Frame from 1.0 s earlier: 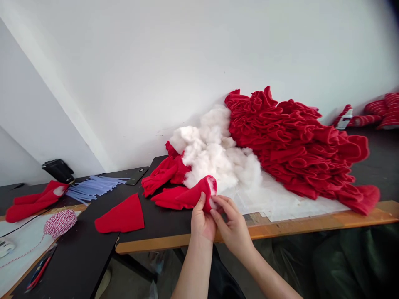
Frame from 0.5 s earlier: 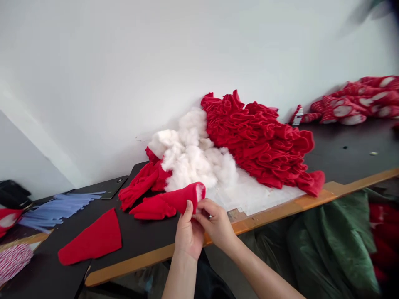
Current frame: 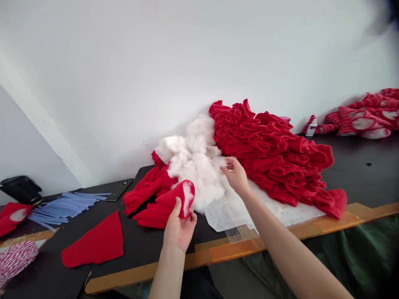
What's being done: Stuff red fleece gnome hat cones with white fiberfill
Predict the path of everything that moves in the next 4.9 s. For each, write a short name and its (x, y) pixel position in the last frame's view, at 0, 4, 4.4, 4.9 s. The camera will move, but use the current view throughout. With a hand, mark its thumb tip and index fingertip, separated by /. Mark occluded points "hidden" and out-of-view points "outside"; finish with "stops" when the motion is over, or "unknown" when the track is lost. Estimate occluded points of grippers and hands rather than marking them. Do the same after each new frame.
red fleece hat cone: (177, 198) hidden (18, 227) (18, 227)
left hand: (181, 199)/(183, 200) (175, 218)/(180, 211) (205, 268)/(211, 252) (214, 259)/(217, 249)
right hand: (221, 171)/(223, 167) (240, 195)/(239, 178) (229, 195)/(225, 189) (232, 170)/(231, 161)

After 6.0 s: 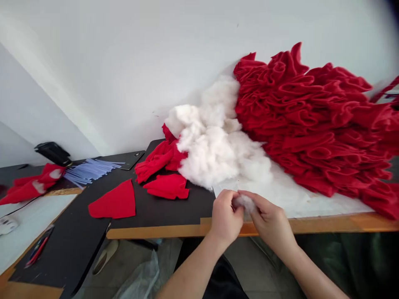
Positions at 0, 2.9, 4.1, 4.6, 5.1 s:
red fleece hat cone: (167, 184) (217, 235) (209, 228) (212, 227) (212, 221)
left hand: (237, 206)/(240, 199) (210, 210)/(203, 191) (191, 199)/(196, 196) (186, 198)/(198, 192) (195, 198)/(196, 193)
right hand: (248, 204)/(241, 194) (211, 244)/(200, 236) unknown

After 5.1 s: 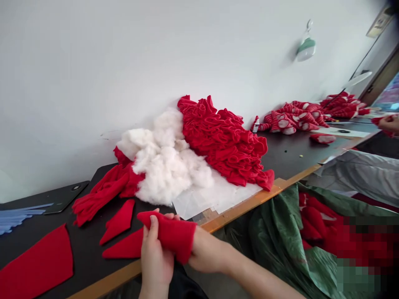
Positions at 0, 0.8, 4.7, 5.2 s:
red fleece hat cone: (171, 233) (198, 219) (181, 233) (174, 238)
large white fiberfill wad: (202, 175) (223, 181) hidden hidden
left hand: (153, 215)/(154, 211) (190, 193)/(194, 190) (157, 208)/(167, 198) (161, 209)/(158, 198)
right hand: (176, 243)/(161, 246) (223, 184)/(218, 184) (174, 226)/(187, 207) (181, 225)/(161, 218)

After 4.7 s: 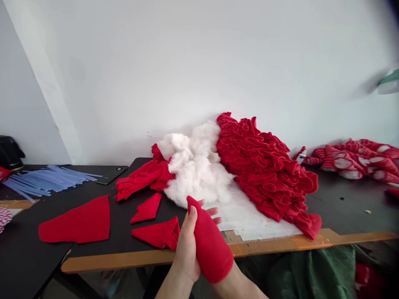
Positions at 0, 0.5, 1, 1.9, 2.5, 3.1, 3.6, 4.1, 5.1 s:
red fleece hat cone: (209, 241) (201, 242) (199, 237) (190, 227) (204, 232) (203, 240) (208, 241) (199, 237) (209, 245)
left hand: (192, 209)/(197, 203) (195, 211)/(188, 200) (188, 211)/(191, 210) (183, 212)/(193, 213) (198, 223)/(193, 211) (188, 218)/(190, 217) (179, 214)/(189, 212) (187, 222)/(186, 212) (198, 226)/(193, 213)
right hand: (204, 232)/(219, 218) (211, 233)/(195, 219) (193, 245)/(186, 224) (205, 261)/(191, 245) (207, 242)/(203, 234) (214, 255)/(203, 244) (217, 250)/(212, 242) (209, 261)/(201, 239) (207, 250)/(186, 231)

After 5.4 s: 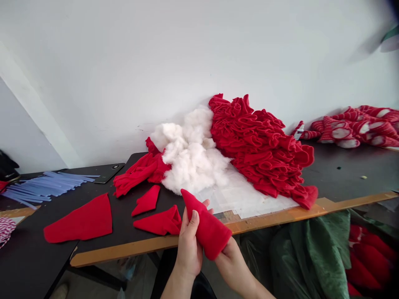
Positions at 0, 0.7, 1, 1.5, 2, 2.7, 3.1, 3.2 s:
right hand: (206, 239)/(201, 219) (209, 240)/(197, 227) (208, 238)/(196, 232) (210, 235)/(201, 226) (214, 250)/(206, 233) (203, 235)/(188, 223) unknown

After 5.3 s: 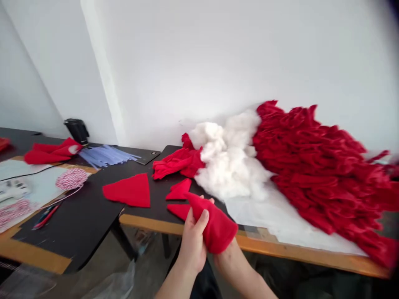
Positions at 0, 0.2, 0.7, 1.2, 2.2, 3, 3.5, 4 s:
red fleece hat cone: (214, 223) (217, 218) (226, 216) (220, 226) (241, 227) (236, 220) (206, 196) (244, 184)
large white fiberfill wad: hidden hidden hidden hidden hidden hidden (214, 213) (245, 197)
left hand: (204, 206)/(199, 194) (208, 204)/(205, 194) (215, 197)/(210, 192) (210, 205)/(210, 196) (228, 207)/(230, 199) (232, 206)/(228, 200) (206, 189)/(200, 183) (250, 180)/(245, 177)
right hand: (200, 225)/(196, 209) (204, 215)/(216, 199) (198, 192)/(200, 176) (210, 214)/(213, 196) (215, 216)/(207, 210) (242, 235)/(233, 217) (248, 187)/(250, 178) unknown

